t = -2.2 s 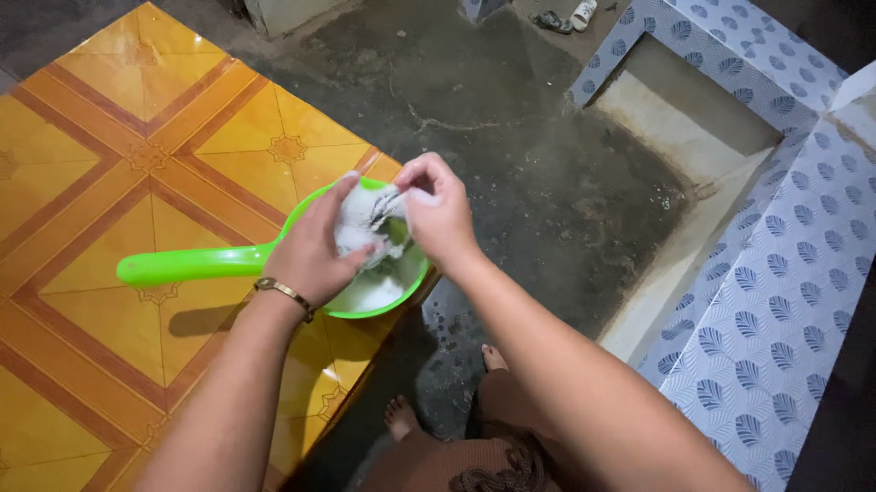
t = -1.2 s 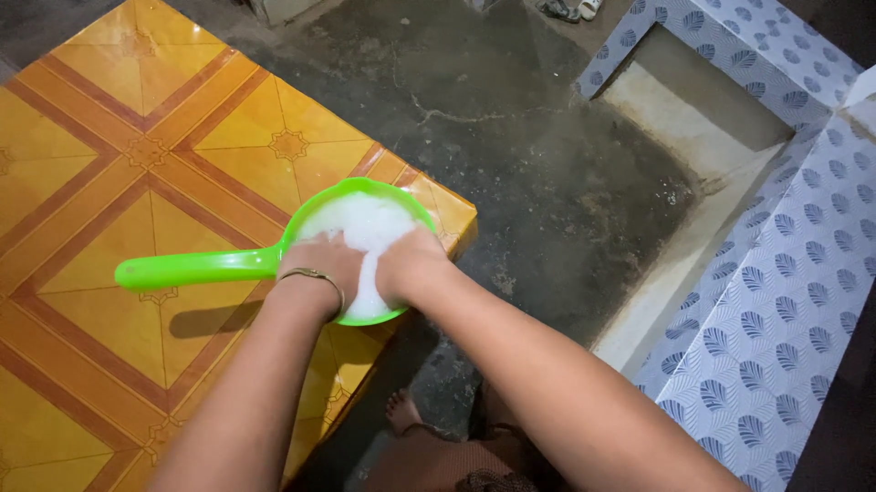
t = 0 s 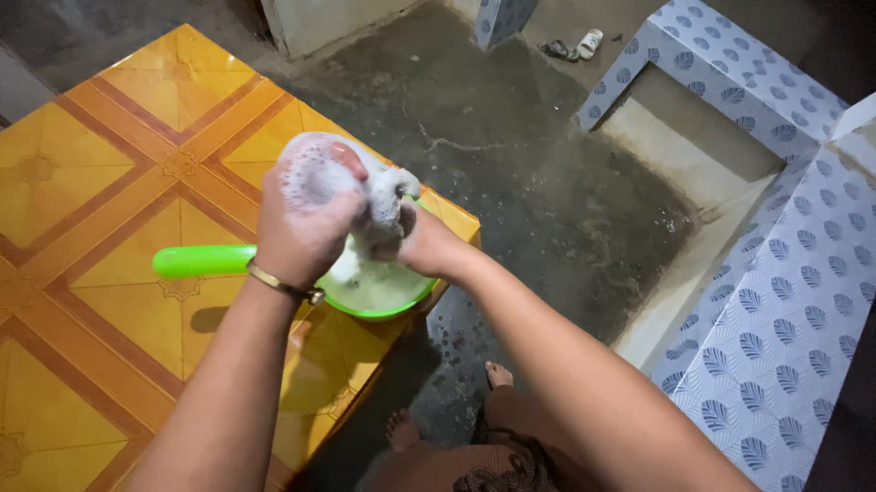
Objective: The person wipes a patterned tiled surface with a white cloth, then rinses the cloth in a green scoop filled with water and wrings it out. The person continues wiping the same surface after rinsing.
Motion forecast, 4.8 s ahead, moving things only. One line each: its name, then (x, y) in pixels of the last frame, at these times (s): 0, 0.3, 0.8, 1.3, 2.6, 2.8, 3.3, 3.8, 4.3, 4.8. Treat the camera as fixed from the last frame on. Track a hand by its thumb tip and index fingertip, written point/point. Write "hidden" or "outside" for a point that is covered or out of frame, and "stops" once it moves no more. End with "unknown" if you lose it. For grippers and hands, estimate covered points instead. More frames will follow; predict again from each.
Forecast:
white cloth: (367, 202) (362, 213) (382, 213) (379, 207) (388, 209) (386, 214) (385, 207) (390, 216) (389, 223) (394, 227)
left hand: (354, 196)/(354, 177) (321, 230)/(325, 195) (408, 268)/(380, 199) (402, 234)/(396, 208) (410, 261)/(380, 207) (406, 247)/(388, 217) (400, 234)/(390, 218) (401, 234)/(392, 215) (402, 240)/(391, 222) (393, 247)/(393, 228)
right hand: (371, 262)/(365, 222) (390, 219)/(388, 199) (376, 221)/(367, 168) (355, 211)/(373, 172) (387, 192)/(391, 161) (376, 192)/(383, 173) (380, 179)/(388, 171) (410, 159)/(409, 168) (407, 165)/(407, 171) (410, 173)/(410, 178)

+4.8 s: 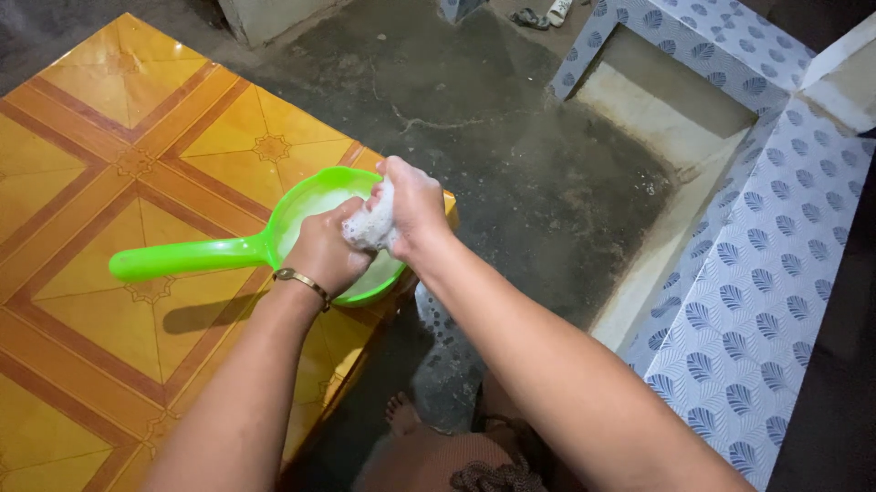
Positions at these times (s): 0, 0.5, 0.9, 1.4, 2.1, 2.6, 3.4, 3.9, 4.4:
white cloth: (371, 220) (372, 222) (372, 214) (366, 196) (374, 194) (375, 194) (409, 174) (527, 164) (593, 161)
left hand: (371, 241)/(370, 222) (373, 240)/(371, 218) (371, 233)/(358, 203) (375, 233)/(338, 188) (367, 215)/(352, 192) (366, 210)/(345, 185) (407, 173)/(394, 145) (473, 125)/(464, 106) (522, 125)/(515, 114)
right hand: (383, 163)/(383, 168) (380, 166)/(382, 171) (391, 157)/(388, 176) (400, 177)/(381, 173) (404, 190)/(387, 179) (412, 187)/(389, 182) (451, 171)/(417, 163) (573, 147)/(533, 139) (631, 146)/(608, 141)

